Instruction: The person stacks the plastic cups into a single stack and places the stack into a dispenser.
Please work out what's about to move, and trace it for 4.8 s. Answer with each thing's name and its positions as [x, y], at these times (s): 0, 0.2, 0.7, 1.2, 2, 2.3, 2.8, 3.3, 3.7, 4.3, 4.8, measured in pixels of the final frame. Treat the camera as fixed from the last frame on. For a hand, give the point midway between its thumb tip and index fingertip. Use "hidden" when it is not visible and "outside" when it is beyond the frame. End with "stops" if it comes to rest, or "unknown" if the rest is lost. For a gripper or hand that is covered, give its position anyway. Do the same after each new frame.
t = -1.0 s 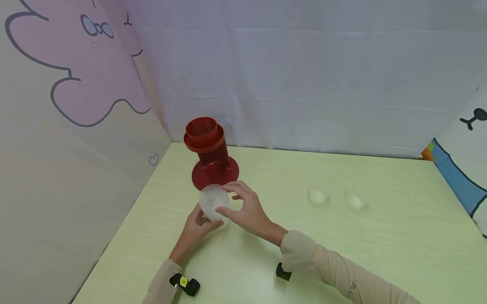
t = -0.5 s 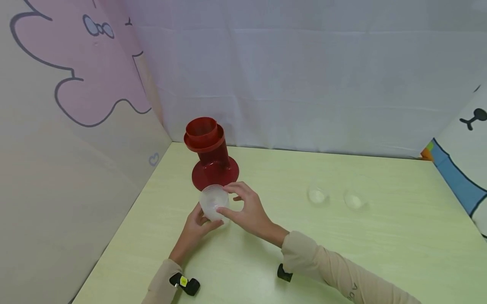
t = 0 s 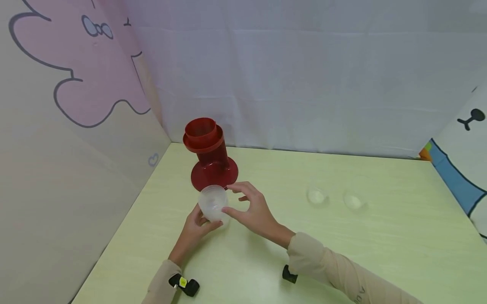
right hand: [223, 198] [227, 198] [238, 200] [246, 204] [265, 205] [273, 206] [283, 207] [295, 208] [303, 208] [315, 204] [320, 195]

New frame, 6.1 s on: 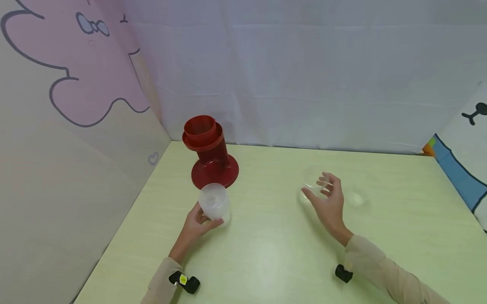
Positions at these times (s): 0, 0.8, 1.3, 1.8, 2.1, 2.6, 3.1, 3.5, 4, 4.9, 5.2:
clear plastic cup: [315, 182] [310, 182] [307, 181] [304, 180] [302, 180] [295, 180] [288, 179] [280, 178] [268, 177] [244, 173] [236, 173]
right hand: [312, 182] [307, 181] [304, 180] [301, 181] [298, 181] [293, 181] [285, 180] [279, 178] [267, 177] [247, 172] [240, 173]

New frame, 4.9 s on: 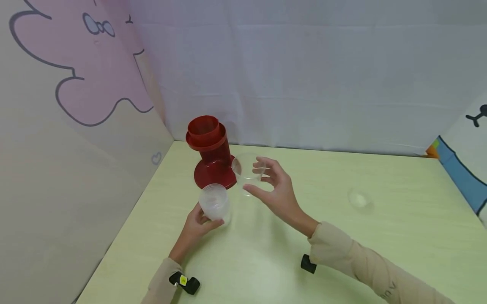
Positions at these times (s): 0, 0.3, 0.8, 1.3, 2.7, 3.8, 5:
clear plastic cup: [248, 173] [241, 173] [228, 174] [219, 176] [215, 191] [218, 199] hidden
right hand: [250, 172] [244, 173] [230, 174] [221, 174] [215, 187] [219, 194] [229, 200]

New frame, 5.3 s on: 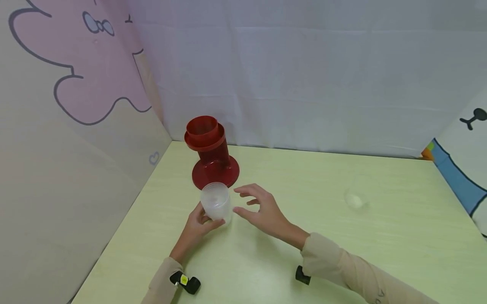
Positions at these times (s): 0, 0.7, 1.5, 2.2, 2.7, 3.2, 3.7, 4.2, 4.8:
right hand: [232, 200] [256, 206] [287, 207] [312, 214] [332, 215] [343, 214] [353, 210] [361, 200] [361, 190]

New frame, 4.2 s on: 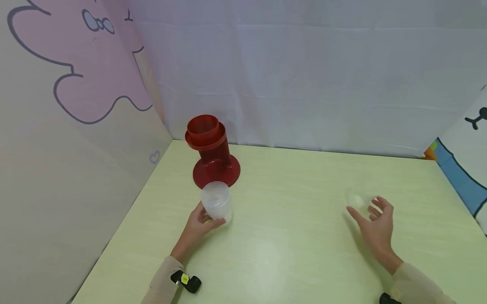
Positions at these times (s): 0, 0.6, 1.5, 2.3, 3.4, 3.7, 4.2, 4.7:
clear plastic cup: [361, 191] [361, 191] [349, 185] [324, 183] [279, 179] [266, 173] [243, 169] [230, 169]
right hand: [363, 201] [363, 191] [346, 186] [323, 184] [279, 179] [268, 173] [246, 169] [233, 168]

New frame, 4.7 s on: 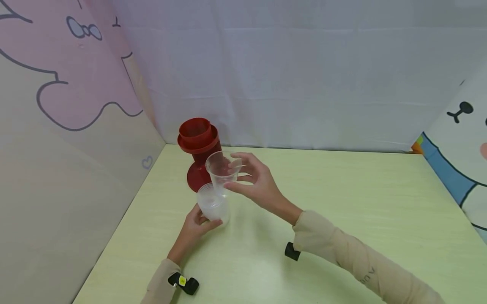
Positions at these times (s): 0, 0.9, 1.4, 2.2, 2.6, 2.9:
clear plastic cup: [224, 171] [210, 182] [212, 193] hidden hidden hidden
right hand: [227, 170] [214, 178] [214, 188] [217, 194] stops

